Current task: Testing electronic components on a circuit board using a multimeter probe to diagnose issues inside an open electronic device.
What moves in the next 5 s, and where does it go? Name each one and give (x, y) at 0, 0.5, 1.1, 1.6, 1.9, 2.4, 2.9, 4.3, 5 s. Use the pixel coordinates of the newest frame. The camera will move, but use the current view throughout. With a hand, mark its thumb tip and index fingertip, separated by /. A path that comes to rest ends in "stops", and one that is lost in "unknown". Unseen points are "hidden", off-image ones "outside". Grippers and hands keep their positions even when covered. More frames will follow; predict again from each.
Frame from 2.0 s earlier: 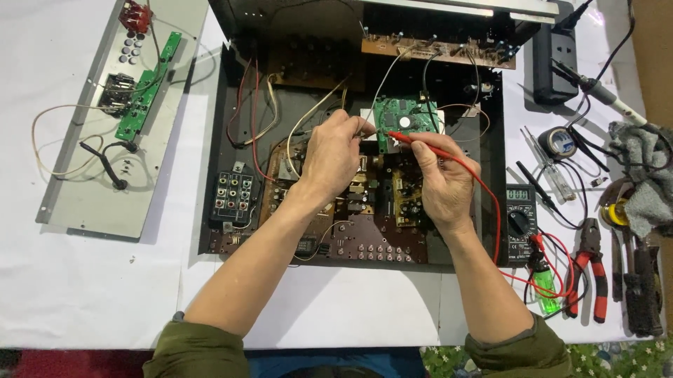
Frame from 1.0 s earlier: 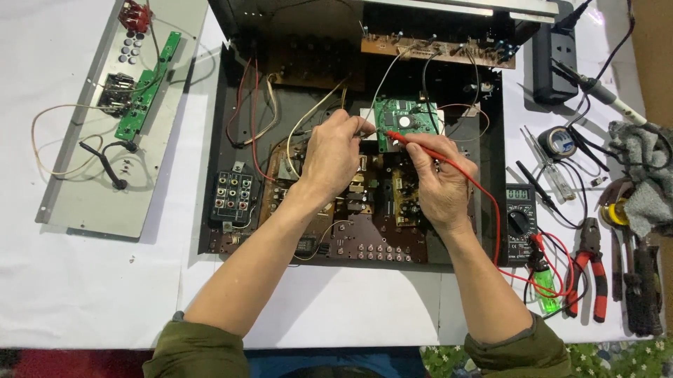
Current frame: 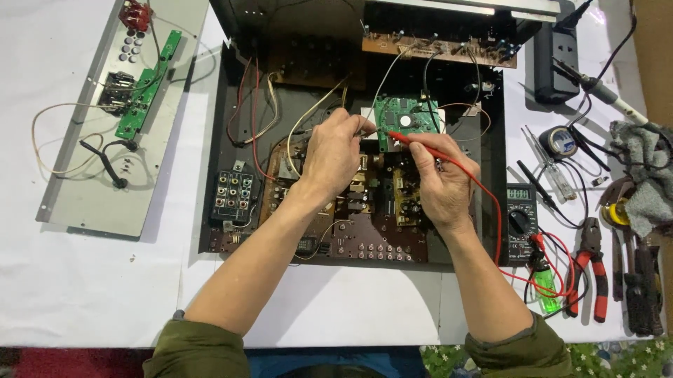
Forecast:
right hand: (413, 140)/(406, 136) (408, 143)/(402, 136) (402, 150)/(398, 142) (410, 145)/(404, 135) (407, 145)/(402, 136) (407, 143)/(402, 135) (409, 141)/(404, 134) stops

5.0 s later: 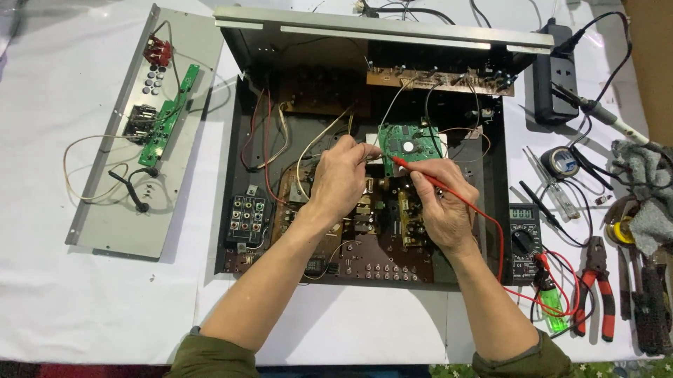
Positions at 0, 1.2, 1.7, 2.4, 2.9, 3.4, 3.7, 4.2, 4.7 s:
right hand: (415, 169)/(408, 163) (427, 164)/(422, 158) (423, 164)/(416, 157) stops

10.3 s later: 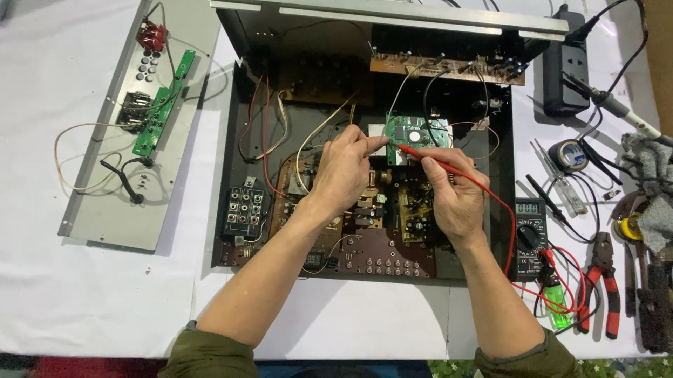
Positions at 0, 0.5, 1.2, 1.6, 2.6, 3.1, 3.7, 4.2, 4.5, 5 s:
red multimeter probe: (429, 159) (431, 158) (428, 158) (428, 158) (428, 159) (427, 158) (426, 159) (467, 161) (470, 159) (468, 153)
left hand: (362, 158)/(384, 144) (362, 158)/(385, 145) (363, 159)/(386, 143) (362, 159)/(385, 142) (362, 160)/(386, 141) (361, 159)/(386, 141) (362, 161)/(387, 143) (365, 160)/(386, 139) (399, 152)/(383, 115) (394, 175)/(411, 155)
right hand: (426, 155)/(418, 149) (428, 155)/(421, 151) (427, 155)/(420, 149) (424, 155)/(418, 147) (424, 155)/(417, 148) (425, 154)/(418, 147) (424, 156)/(419, 150) (468, 150)/(455, 155) (473, 150)/(461, 153) (458, 147)/(457, 140)

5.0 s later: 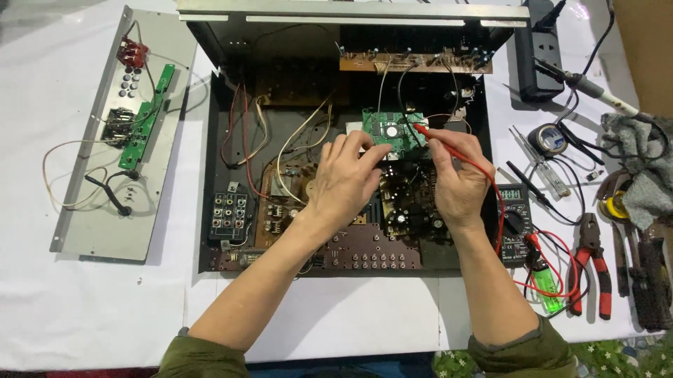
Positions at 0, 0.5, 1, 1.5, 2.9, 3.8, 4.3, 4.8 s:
red multimeter probe: (441, 143) (437, 141) (436, 142) (436, 141) (437, 146) (442, 150) (451, 159) (455, 158)
right hand: (430, 138)/(429, 131) (430, 136)/(427, 127) (434, 137)/(426, 129) (433, 136)/(426, 128) (437, 136)/(426, 138) (446, 136)/(431, 146) (461, 143)/(442, 159) (467, 144)/(449, 158)

